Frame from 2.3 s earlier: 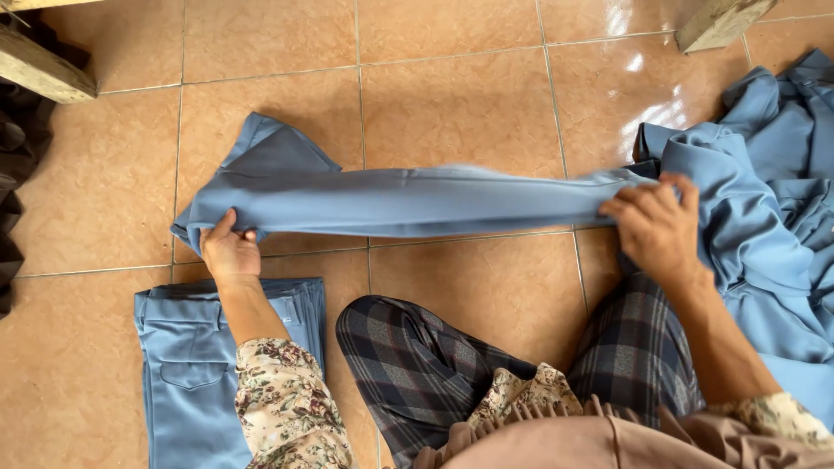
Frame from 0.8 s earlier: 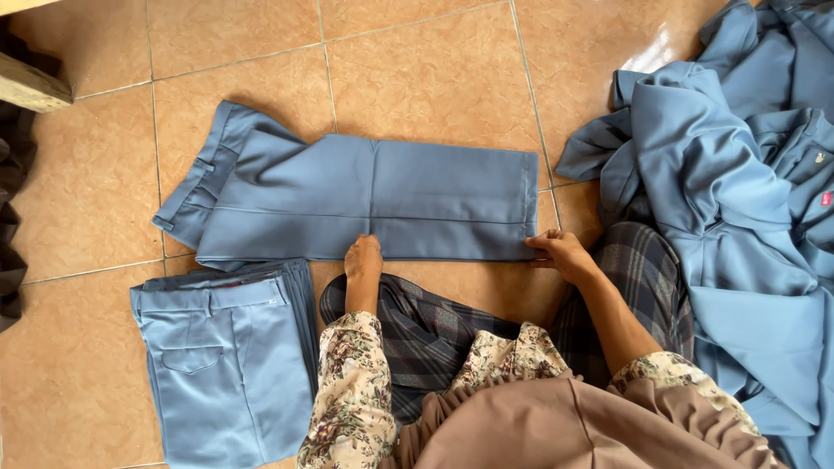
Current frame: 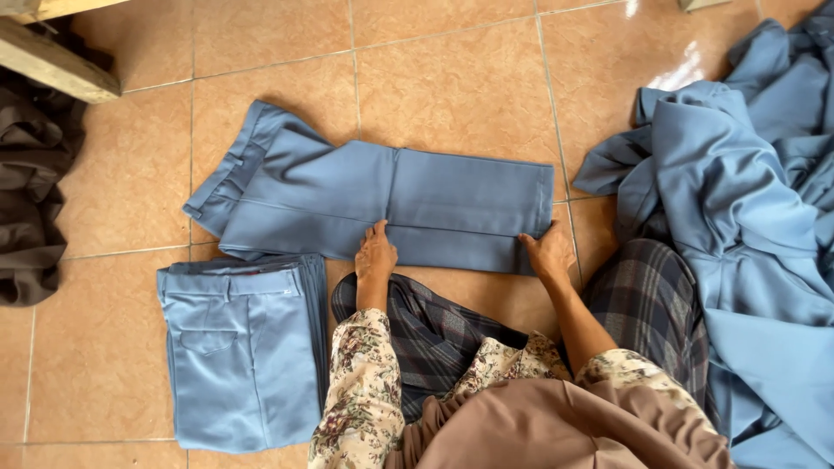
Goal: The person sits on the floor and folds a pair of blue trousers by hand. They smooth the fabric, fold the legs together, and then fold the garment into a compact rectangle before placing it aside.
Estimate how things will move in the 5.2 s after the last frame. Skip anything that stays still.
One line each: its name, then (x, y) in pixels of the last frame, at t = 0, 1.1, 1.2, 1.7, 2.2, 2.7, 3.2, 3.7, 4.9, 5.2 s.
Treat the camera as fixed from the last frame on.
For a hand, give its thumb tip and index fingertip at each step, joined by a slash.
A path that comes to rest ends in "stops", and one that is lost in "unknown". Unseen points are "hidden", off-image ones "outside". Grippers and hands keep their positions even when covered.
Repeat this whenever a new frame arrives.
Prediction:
blue trousers: (371, 202) (451, 203) (429, 204) (404, 202) (405, 197) (405, 201) (517, 207) (483, 208) (496, 203) (493, 207)
left hand: (390, 247)/(384, 225) (545, 309)/(551, 256) (545, 305)/(552, 269) (498, 283)/(502, 277) (400, 235)/(392, 214) (404, 254)/(397, 231) (540, 297)/(539, 264) (543, 326)/(530, 338) (436, 246)/(407, 236) (443, 244)/(413, 245)
right hand: (522, 234)/(548, 225) (629, 165)/(692, 114) (550, 165)/(617, 109) (534, 206)/(538, 191) (548, 234)/(570, 211) (537, 234)/(542, 218) (593, 210)/(589, 178) (501, 247)/(509, 210) (530, 248)/(525, 214) (502, 258)/(523, 217)

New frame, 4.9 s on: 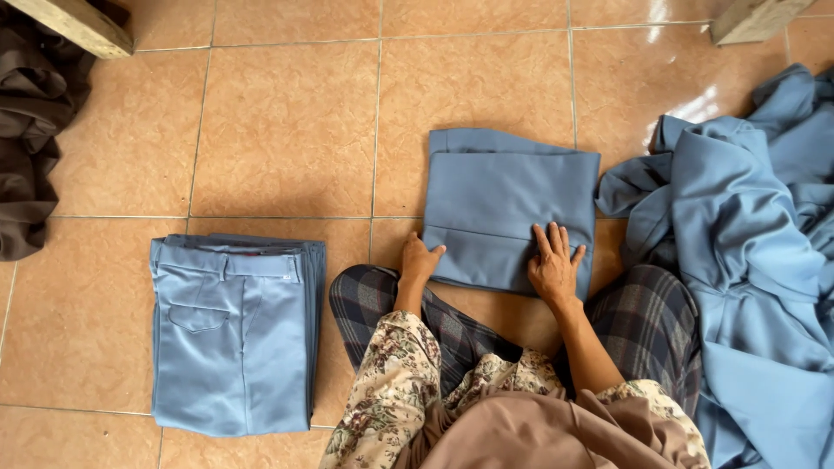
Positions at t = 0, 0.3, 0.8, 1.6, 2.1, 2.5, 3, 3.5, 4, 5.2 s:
blue trousers: (508, 212) (505, 214) (445, 231) (493, 208) (490, 225) (459, 211) (230, 330) (242, 325) (233, 303) (233, 303)
left hand: (443, 247)/(414, 234) (451, 246)/(420, 243) (425, 247)/(410, 229) (452, 259)/(422, 268) (466, 263)/(443, 252) (377, 243)/(370, 231) (194, 416)/(185, 414) (229, 413)/(209, 421) (218, 389)/(176, 394) (520, 213)/(502, 179)
right hand: (537, 261)/(536, 226) (510, 268)/(535, 230) (505, 305)/(478, 257) (519, 276)/(514, 256) (569, 227)/(561, 233) (532, 179)/(540, 165) (270, 266)/(277, 238) (280, 295)/(293, 251) (260, 325)/(227, 302) (544, 217)/(562, 184)

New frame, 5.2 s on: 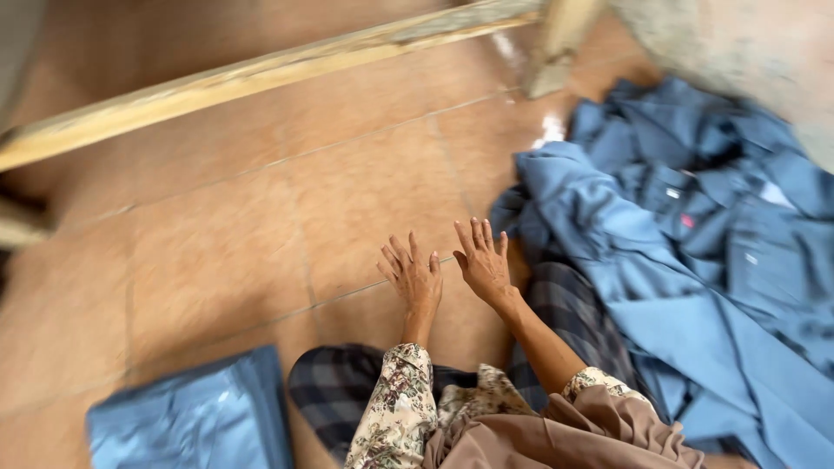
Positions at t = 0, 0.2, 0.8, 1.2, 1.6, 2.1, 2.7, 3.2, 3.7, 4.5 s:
blue trousers: (775, 267) (775, 267) (775, 267) outside outside outside outside outside outside (829, 215)
left hand: (434, 256)/(410, 235) (518, 247)/(503, 217) (671, 317)/(672, 283) (675, 286)/(674, 271) (642, 269)/(638, 257) (571, 284)/(568, 273) (576, 253)/(572, 248) (601, 279)/(614, 222) (602, 232)/(607, 214) (630, 121)/(633, 104)
right hand: (454, 253)/(456, 224) (536, 253)/(548, 222) (717, 286)/(752, 261) (722, 281)/(721, 274) (654, 287)/(645, 272) (696, 207)/(702, 198) (699, 182)/(706, 173) (631, 261)/(627, 258) (741, 294)/(713, 277) outside

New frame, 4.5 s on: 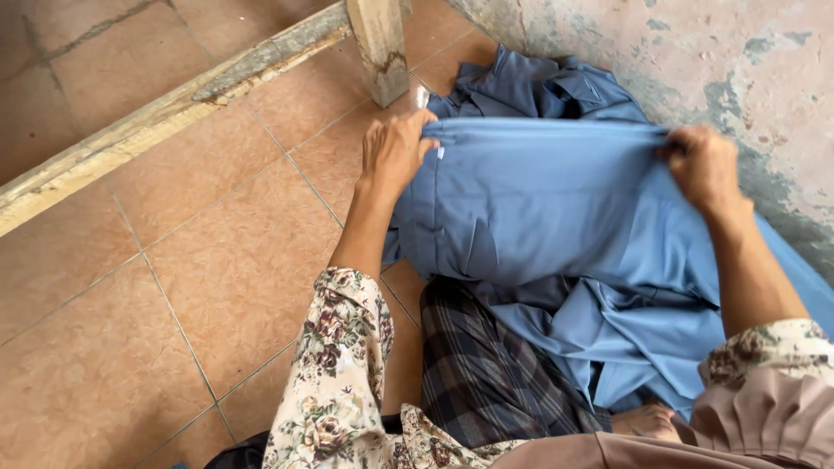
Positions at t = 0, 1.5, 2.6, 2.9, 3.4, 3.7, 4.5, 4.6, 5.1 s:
blue trousers: (612, 208) (332, 295) (214, 374) (213, 374) (226, 367) (226, 358) (233, 353) (231, 352) (232, 346)
left hand: (436, 142)/(432, 125) outside/(91, 462) (141, 438)/(121, 450) (229, 342)/(228, 329) (269, 301)/(263, 295) (230, 308)/(221, 305) (224, 312)/(218, 313) (214, 316)/(209, 318) (237, 301)/(212, 286)
right hand: (674, 153)/(662, 142) (291, 370)/(279, 364) (335, 375)/(313, 362) (354, 311)/(345, 301) (388, 253)/(402, 235) (383, 247)/(392, 227) (380, 239)/(388, 233) (384, 235)/(394, 230) (386, 234)/(396, 224)

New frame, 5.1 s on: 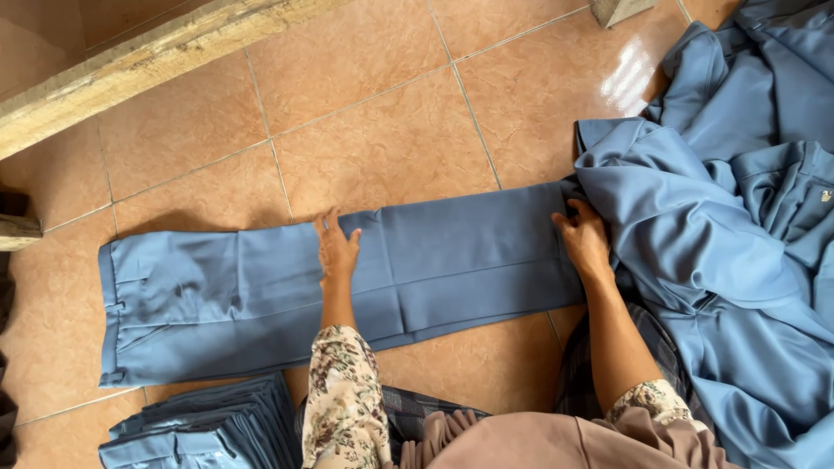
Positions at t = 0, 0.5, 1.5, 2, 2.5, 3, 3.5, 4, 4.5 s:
blue trousers: (345, 280) (353, 278) (358, 281) (388, 292) (374, 300) (374, 297) (393, 294) (390, 310) (415, 282)
left hand: (358, 232)/(337, 208) (401, 336)/(397, 322) (408, 344)/(403, 340) (465, 354)/(453, 308) (430, 336)/(421, 321) (392, 341)/(381, 322) (437, 340)/(416, 303) (520, 376)/(501, 340) (459, 358)/(458, 356)
right hand: (556, 214)/(569, 202) (552, 246)/(565, 205) (541, 243)/(564, 217) (555, 249)/(556, 200) (380, 308)/(393, 269) (526, 283)/(550, 262) (504, 299)/(506, 267) (338, 337)/(347, 294) (423, 322)/(420, 285)

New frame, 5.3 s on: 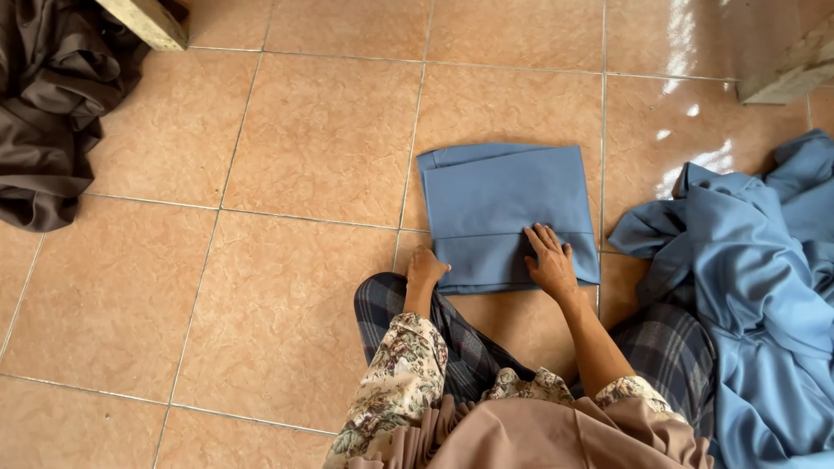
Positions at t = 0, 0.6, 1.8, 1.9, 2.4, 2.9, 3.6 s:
blue trousers: (508, 219) (509, 217) (492, 225) (491, 226) (516, 255) (368, 234) (274, 313)
left hand: (449, 267)/(424, 255) (475, 238)/(444, 240) (493, 269)/(484, 282) (487, 268)/(469, 276) (508, 273)/(485, 259) (300, 267)/(296, 251) (282, 392)/(268, 393)
right hand: (526, 258)/(526, 229) (516, 298)/(533, 250) (528, 269)/(524, 280) (528, 270)/(525, 281) (587, 238)/(584, 236) (436, 169)/(439, 154) (330, 269)/(338, 259)

